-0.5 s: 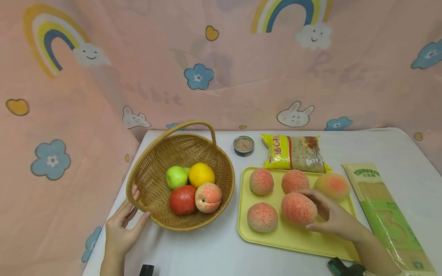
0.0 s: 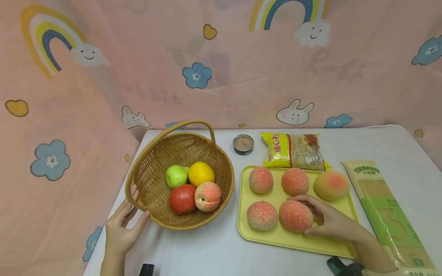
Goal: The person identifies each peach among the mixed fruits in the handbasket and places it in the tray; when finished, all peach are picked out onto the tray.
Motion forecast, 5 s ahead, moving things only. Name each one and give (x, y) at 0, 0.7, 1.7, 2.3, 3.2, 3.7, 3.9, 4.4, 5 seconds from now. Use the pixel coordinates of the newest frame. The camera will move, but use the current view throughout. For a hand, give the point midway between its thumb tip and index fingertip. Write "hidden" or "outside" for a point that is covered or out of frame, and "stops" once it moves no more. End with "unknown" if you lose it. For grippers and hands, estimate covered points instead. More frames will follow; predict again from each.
speckled pink peach: (296, 216) (302, 221) stops
speckled pink peach with stem: (208, 196) (208, 196) (208, 196) (208, 196) (208, 196) (207, 197) (208, 197) (206, 194) (208, 179)
right hand: (303, 212) (307, 218) (306, 205) (256, 181) (214, 187) (214, 192) (213, 193) (211, 193) (209, 179)

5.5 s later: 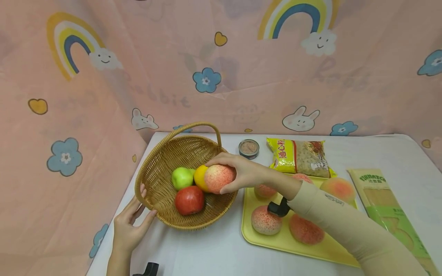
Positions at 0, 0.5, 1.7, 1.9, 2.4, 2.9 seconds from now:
speckled pink peach with stem: (220, 179) (244, 166) (344, 214) (350, 226) (345, 229) (347, 231)
right hand: (219, 178) (242, 165) (340, 207) (346, 217) (341, 220) (343, 223)

